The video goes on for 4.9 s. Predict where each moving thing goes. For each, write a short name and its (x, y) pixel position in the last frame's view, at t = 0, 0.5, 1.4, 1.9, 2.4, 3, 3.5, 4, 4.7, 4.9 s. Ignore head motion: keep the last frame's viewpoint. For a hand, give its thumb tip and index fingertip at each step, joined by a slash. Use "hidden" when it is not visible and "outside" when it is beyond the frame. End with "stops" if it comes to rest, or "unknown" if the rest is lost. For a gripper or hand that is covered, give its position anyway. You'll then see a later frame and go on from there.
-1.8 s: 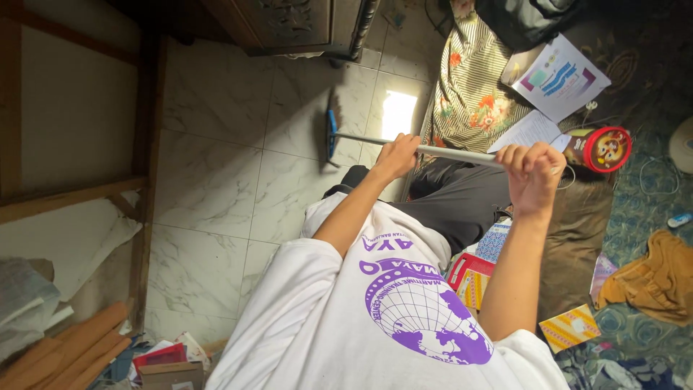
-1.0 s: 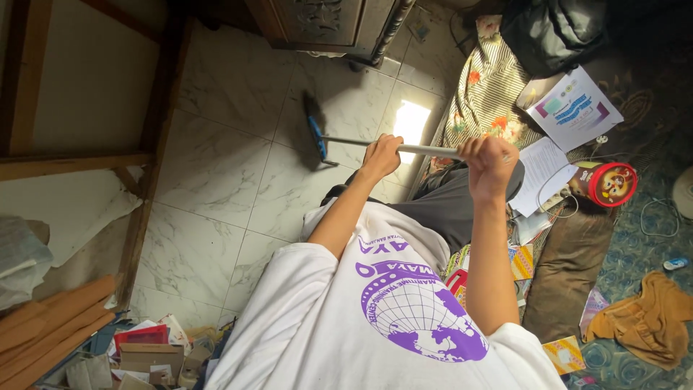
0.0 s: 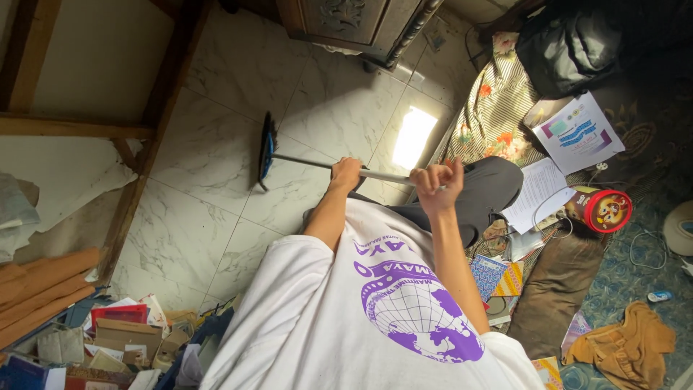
broom with blue head and gray handle: (321, 165) (345, 148) (306, 159) (295, 177) (272, 221) (274, 217) (259, 217) (252, 251) (239, 194) (234, 153)
left hand: (358, 173)/(361, 171) (388, 151)/(391, 154) (346, 156)/(350, 154) (339, 159)/(336, 159) (317, 174)/(315, 175) (306, 181)/(308, 181) (294, 181)/(290, 179) (282, 208)/(283, 208) (269, 145)/(261, 146) (274, 121)/(270, 122)
right hand: (461, 157)/(439, 188) (535, 140)/(489, 170) (437, 142)/(433, 165) (381, 138)/(395, 149) (334, 174)/(353, 185) (320, 151)/(334, 161) (285, 178)/(310, 173) (266, 190)/(287, 187) (236, 98)/(264, 108) (235, 76)/(265, 81)

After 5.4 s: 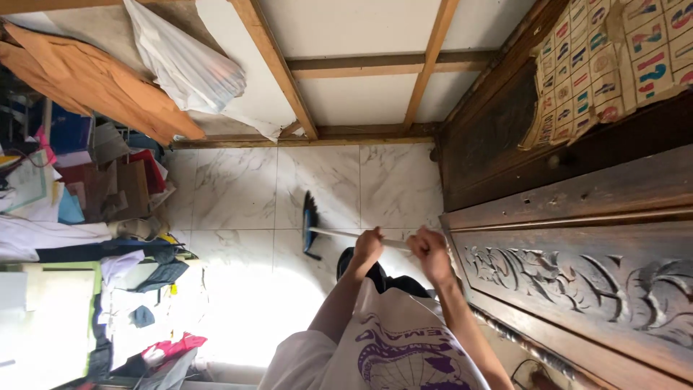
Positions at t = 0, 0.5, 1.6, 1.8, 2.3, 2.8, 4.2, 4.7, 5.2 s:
broom with blue head and gray handle: (346, 235) (380, 228) (360, 241) (377, 239) (351, 250) (368, 244) (364, 239) (353, 256) (336, 254)
left hand: (384, 238)/(381, 236) (420, 232)/(416, 227) (395, 243)/(394, 242) (412, 244)/(411, 241) (390, 252)/(388, 253) (408, 251)/(404, 249) (400, 245)/(402, 242) (390, 255)/(388, 257) (379, 264)/(375, 260)
right hand: (423, 228)/(430, 246) (462, 217)/(464, 239) (442, 222)/(446, 244) (450, 229)/(458, 250) (431, 236)/(439, 255) (466, 231)/(462, 253) (439, 226)/(444, 247) (417, 241)/(425, 260) (425, 253)/(429, 270)

